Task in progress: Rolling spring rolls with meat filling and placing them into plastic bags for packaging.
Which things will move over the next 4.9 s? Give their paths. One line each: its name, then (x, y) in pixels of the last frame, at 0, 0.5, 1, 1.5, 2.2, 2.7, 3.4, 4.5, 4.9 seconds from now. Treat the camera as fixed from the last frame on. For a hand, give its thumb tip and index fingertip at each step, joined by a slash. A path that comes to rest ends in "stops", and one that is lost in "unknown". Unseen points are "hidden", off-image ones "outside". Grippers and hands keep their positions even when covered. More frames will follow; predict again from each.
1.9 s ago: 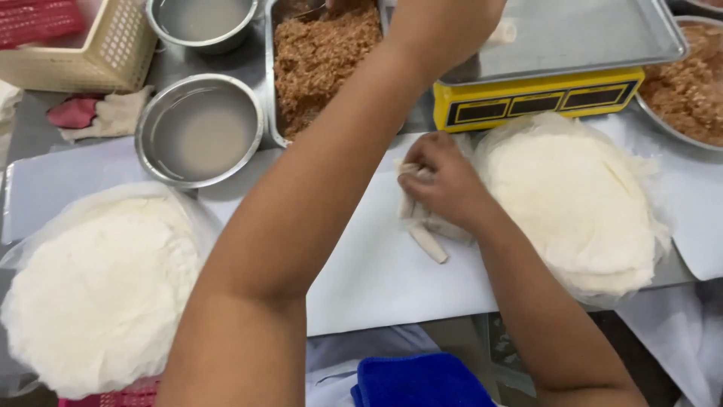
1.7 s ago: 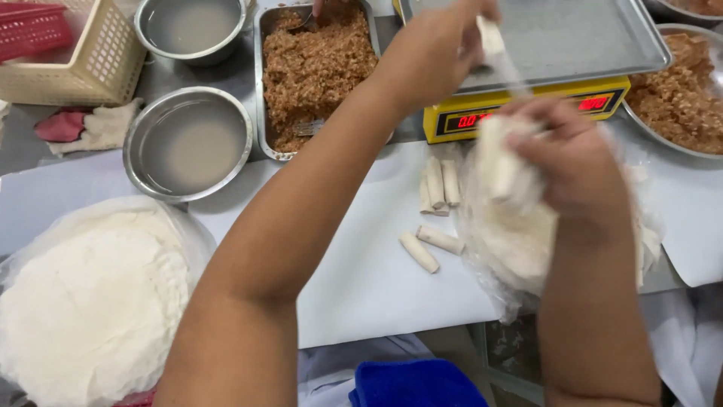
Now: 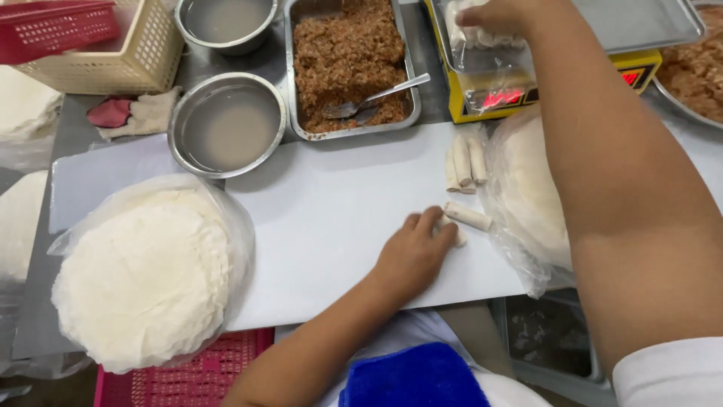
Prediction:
clear plastic bag of spring rolls: (490, 47) (490, 47) (490, 47) (490, 47) (484, 58) (400, 123) (290, 209) stops
bunch of spring rolls: (469, 23) (495, 91) (360, 238) (383, 247) (419, 231) (415, 237) (419, 224) (393, 259) (385, 264)
single spring roll: (452, 233) (454, 209) (444, 209) (416, 197) (409, 146) stops
left hand: (451, 249)/(451, 223) (445, 204)/(448, 192) (423, 327)/(438, 326) (357, 267)/(351, 248) (416, 247)/(396, 206) (238, 241)/(236, 230) (360, 221)/(353, 195) (376, 276)/(372, 253) (404, 290)/(378, 254)
right hand: (610, 10)/outside (478, 111)/(470, 73) (359, 252)/(360, 220) (435, 210)/(434, 195) (529, 95)/(502, 67) unknown

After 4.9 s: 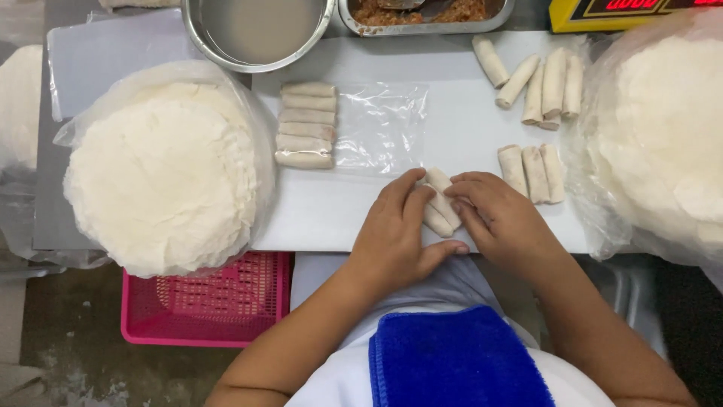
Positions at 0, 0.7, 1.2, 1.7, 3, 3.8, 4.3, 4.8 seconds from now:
bunch of spring rolls: (439, 205) (438, 208) (443, 206) (436, 219) (477, 209) (478, 210) (483, 209) (485, 207)
left hand: (458, 237)/(433, 192) (443, 243)/(419, 196) (459, 232)/(435, 189) (457, 237)/(433, 189) (481, 242)/(472, 183) (487, 233)/(474, 178) (497, 233)/(483, 177) (507, 237)/(475, 172)
right hand: (456, 206)/(446, 194) (456, 226)/(457, 212) (459, 211)/(466, 189) (499, 199)/(519, 187) (480, 224)/(484, 209) (525, 205)/(521, 191) (501, 180)/(496, 173) (525, 172)/(519, 152)

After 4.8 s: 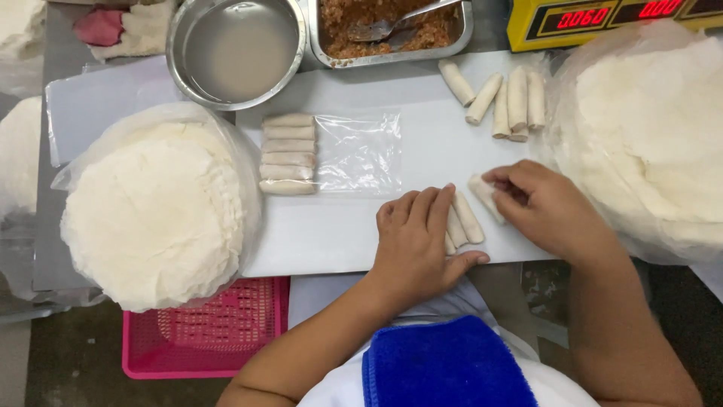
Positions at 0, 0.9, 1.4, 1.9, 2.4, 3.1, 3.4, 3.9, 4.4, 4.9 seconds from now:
bunch of spring rolls: (458, 222) (447, 225) (442, 224) (438, 217) (432, 215) (438, 215) (448, 214) (461, 208) (461, 187) (314, 163)
left hand: (481, 249)/(446, 189) (450, 192)/(445, 189) (425, 279)/(426, 204) (442, 254)/(425, 176) (406, 220)/(401, 157) (426, 207)/(417, 160) (440, 196)/(430, 158) (476, 213)/(449, 164) (452, 180)/(441, 136) (318, 187)/(269, 139)
right hand: (496, 185)/(489, 166) (482, 216)/(482, 193) (447, 232)/(468, 179) (467, 190)/(456, 158) (462, 187)/(449, 156) (419, 258)/(420, 180) (424, 252)/(437, 180) (435, 245)/(463, 185) (442, 244)/(480, 160) (337, 131)/(325, 81)

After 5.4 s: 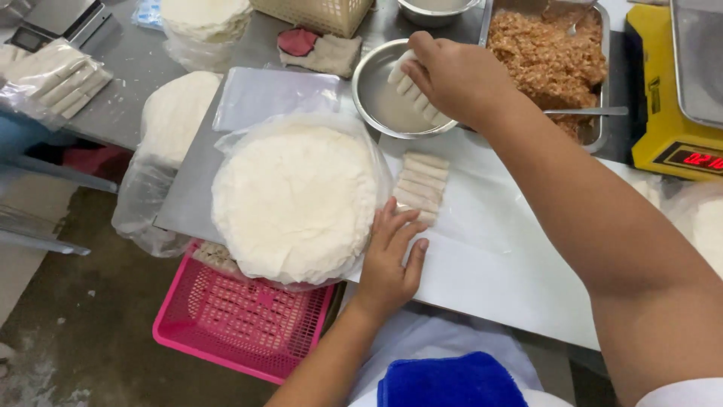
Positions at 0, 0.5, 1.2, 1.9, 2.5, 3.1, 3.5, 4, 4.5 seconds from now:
bunch of spring rolls: (418, 90) (405, 97) (406, 89) (430, 94) (511, 128) (602, 245) (619, 262) (591, 258) (565, 260)
left hand: (423, 241)/(424, 222) (416, 241)/(422, 234) (420, 242)/(427, 239) (424, 243)/(430, 240) (427, 242)/(431, 234) (441, 200)/(441, 166) (437, 194)/(449, 162) (511, 220)/(511, 203) (507, 227)/(534, 215)
right hand: (407, 62)/(422, 51) (394, 83)/(410, 76) (400, 85)/(414, 70) (422, 86)/(441, 76) (508, 111)/(520, 107) (630, 220)/(619, 230) (652, 228)/(633, 235) (626, 229)/(608, 229) (594, 230)/(579, 226)

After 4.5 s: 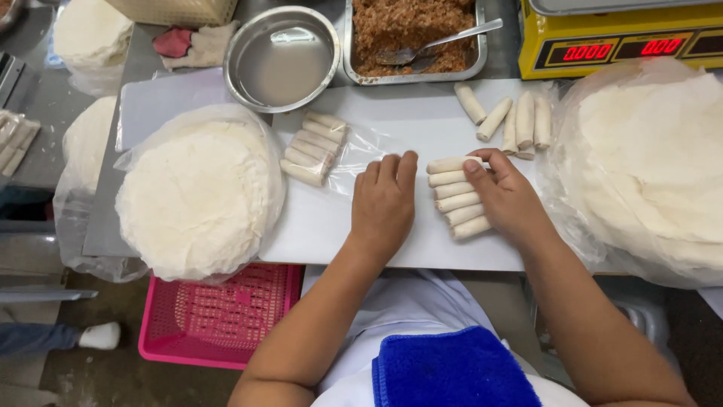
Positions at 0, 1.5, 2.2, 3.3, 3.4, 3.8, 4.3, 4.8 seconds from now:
clear plastic bag of spring rolls: (332, 155) (335, 155) (334, 158) (339, 167) (339, 166) (339, 182) (336, 168) (351, 185)
bunch of spring rolls: (459, 197) (404, 174) (399, 187) (370, 188) (358, 182) (350, 197) (324, 200) (361, 198)
left hand: (393, 179)/(412, 160) (385, 212)/(378, 192) (413, 222)/(400, 186) (362, 229)/(362, 224) (363, 231)/(364, 226) (360, 252)/(353, 229) (380, 182)/(380, 181) (367, 252)/(370, 242)
right hand: (475, 161)/(467, 160) (402, 218)/(412, 155) (413, 168)/(408, 161) (381, 229)/(373, 163) (371, 219)/(371, 152) (403, 213)/(398, 192) (405, 207)/(411, 211) (415, 218)/(418, 209)

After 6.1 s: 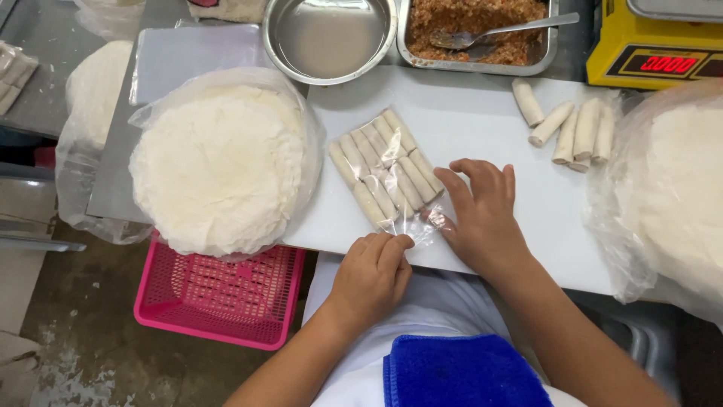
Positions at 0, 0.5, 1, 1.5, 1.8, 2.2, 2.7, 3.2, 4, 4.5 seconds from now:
bunch of spring rolls: (399, 190) (398, 189) (394, 189) (395, 183) (405, 177) (408, 174) (398, 186) (393, 193) (423, 185) (418, 186)
left hand: (399, 251)/(409, 243) (398, 253)/(409, 245) (402, 252)/(413, 247) (411, 243)/(423, 220) (412, 205)/(418, 187) (410, 201)/(416, 184) (408, 233)/(423, 220) (410, 249)/(420, 241) (434, 206)/(430, 158) (430, 209)/(426, 158)
right hand: (436, 212)/(439, 171) (431, 213)/(431, 171) (420, 210)/(423, 168) (432, 202)/(425, 171) (433, 205)/(427, 172) (431, 205)/(428, 166) (437, 212)/(431, 171) (414, 211)/(420, 166) (454, 206)/(462, 211) (458, 207)/(464, 215)

